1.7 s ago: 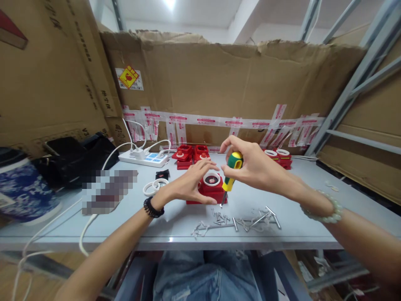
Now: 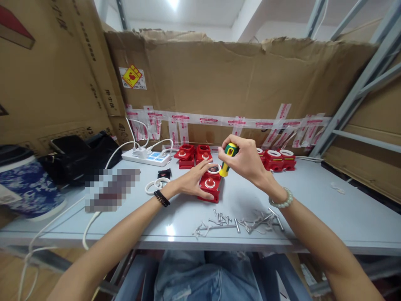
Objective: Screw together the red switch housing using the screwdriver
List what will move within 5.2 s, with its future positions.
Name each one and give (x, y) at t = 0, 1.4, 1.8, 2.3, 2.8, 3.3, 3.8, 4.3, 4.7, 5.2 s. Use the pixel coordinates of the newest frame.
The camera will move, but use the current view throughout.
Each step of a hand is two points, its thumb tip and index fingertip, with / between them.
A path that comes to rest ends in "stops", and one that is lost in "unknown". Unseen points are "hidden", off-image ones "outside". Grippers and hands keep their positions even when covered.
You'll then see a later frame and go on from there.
green and yellow screwdriver: (226, 164) (225, 172) (224, 171) (230, 170) (225, 171) (224, 170) (230, 171) stops
right hand: (222, 150)/(225, 152) (216, 148)/(229, 153) (219, 154)/(225, 159) (224, 160)/(237, 154) (223, 163)/(222, 159) (219, 166)/(223, 161) (223, 164)/(220, 156) (227, 155)/(228, 151) (218, 159)/(230, 155) (222, 157)/(231, 150)

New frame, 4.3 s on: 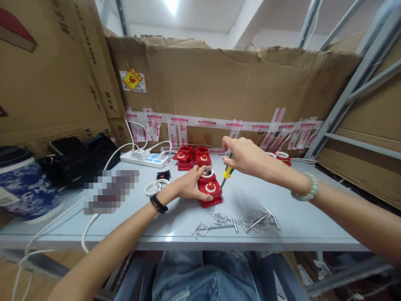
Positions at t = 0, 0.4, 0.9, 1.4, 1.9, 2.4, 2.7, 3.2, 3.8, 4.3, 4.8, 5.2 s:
green and yellow screwdriver: (228, 171) (226, 171) (228, 171) (230, 170) (227, 170) (224, 169) (225, 169) (224, 169) (225, 168) (229, 165) (246, 201) (242, 202)
right hand: (225, 157)/(226, 153) (217, 160)/(228, 157) (221, 158)/(229, 152) (223, 155)/(232, 150) (221, 156)/(224, 151) (221, 156)/(219, 151) (222, 157)/(220, 152) (222, 162)/(221, 153) (224, 162)/(222, 154) (229, 153)/(223, 148) (219, 188)/(227, 189) (220, 190)/(223, 188)

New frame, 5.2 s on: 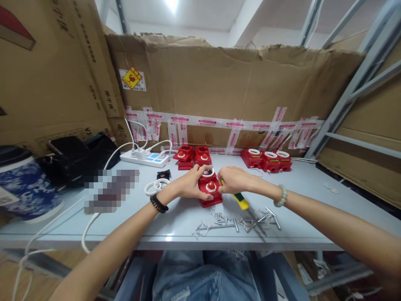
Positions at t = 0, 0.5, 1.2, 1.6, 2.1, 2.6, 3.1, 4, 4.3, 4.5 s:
green and yellow screwdriver: (242, 202) (251, 224) (238, 165) (233, 168) (231, 168) (228, 171) (233, 170) (236, 170) (225, 171) (228, 172)
small metal screw: (222, 183) (224, 205) hidden hidden hidden hidden hidden hidden hidden hidden
right hand: (221, 190)/(223, 188) (224, 216)/(227, 213) (234, 139)/(239, 150) (228, 146)/(233, 155) (227, 146)/(230, 154) (220, 150)/(233, 157) (230, 163)/(232, 156) (228, 157)/(241, 155) (220, 167)/(218, 163) (222, 166)/(226, 157)

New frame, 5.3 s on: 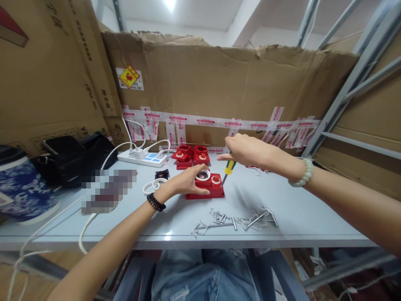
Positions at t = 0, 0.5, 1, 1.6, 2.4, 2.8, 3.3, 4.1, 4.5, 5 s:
green and yellow screwdriver: (229, 168) (228, 169) (228, 168) (226, 166) (230, 165) (230, 166) (247, 199) (237, 204) (241, 207) (241, 206)
right hand: (222, 157)/(229, 153) (220, 158)/(230, 156) (223, 159)/(224, 152) (224, 163)/(220, 157) (229, 162)/(222, 150) (230, 155)/(222, 149) (221, 183)/(232, 186) (222, 185)/(227, 188) (223, 192)/(227, 192) (221, 185)/(225, 187)

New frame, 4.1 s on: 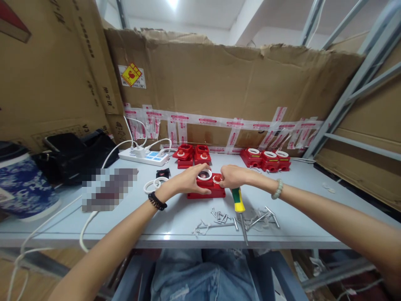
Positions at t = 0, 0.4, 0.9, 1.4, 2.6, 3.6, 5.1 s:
green and yellow screwdriver: (239, 205) (243, 208) (243, 207) (243, 171) (264, 184) (259, 187) (249, 198)
red switch housing cover: (211, 181) (210, 182) (210, 181) (209, 179) (234, 154) (228, 161) (234, 144)
white plastic ring: (204, 175) (205, 174) (203, 174) (203, 171) (225, 145) (219, 156) (217, 144)
black switch block: (204, 176) (204, 175) (203, 175) (203, 172) (203, 176) (164, 169) (173, 171)
left hand: (210, 193)/(212, 171) (210, 193)/(212, 172) (210, 193)/(211, 172) (212, 183)/(210, 169) (209, 186)/(211, 173) (174, 167)/(169, 162) (225, 144)/(216, 136)
right hand: (223, 186)/(228, 188) (225, 192)/(229, 192) (223, 185)/(226, 187) (228, 144)/(232, 150) (246, 147)/(257, 160) (240, 154)/(252, 168) (235, 165)/(240, 177)

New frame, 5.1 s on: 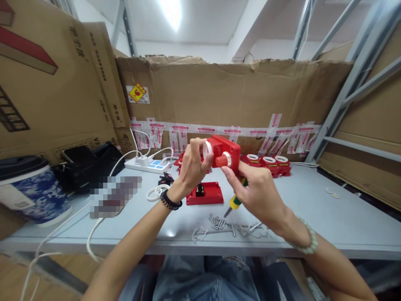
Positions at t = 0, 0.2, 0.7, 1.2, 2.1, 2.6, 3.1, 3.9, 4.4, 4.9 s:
green and yellow screwdriver: (236, 201) hidden hidden hidden (235, 182) (237, 183) (236, 181) (241, 183) (241, 183) (245, 183)
red switch housing cover: (223, 152) (212, 147) (212, 154) (208, 165) (212, 160) (217, 156) (217, 159) (216, 161) (214, 164) (204, 161)
white plastic ring: (207, 152) (196, 143) (206, 153) (201, 165) (205, 163) (207, 162) (201, 167) (161, 176) (154, 195) hidden
left hand: (214, 152)/(208, 145) (196, 135)/(203, 146) (195, 145)/(209, 156) (203, 161)/(204, 168) (197, 153)/(210, 163) (204, 158)/(210, 163) (197, 156)/(206, 171) (167, 177)/(165, 172) (172, 178)/(174, 164) (202, 170)/(205, 155)
right hand: (222, 171)/(229, 182) (222, 175)/(225, 179) (228, 166)/(225, 164) (232, 168)/(221, 162) (229, 168)/(226, 164) (231, 167)/(232, 168) (236, 167)/(234, 171) (233, 168)/(233, 167) (232, 168)/(229, 166) (233, 165)/(233, 151)

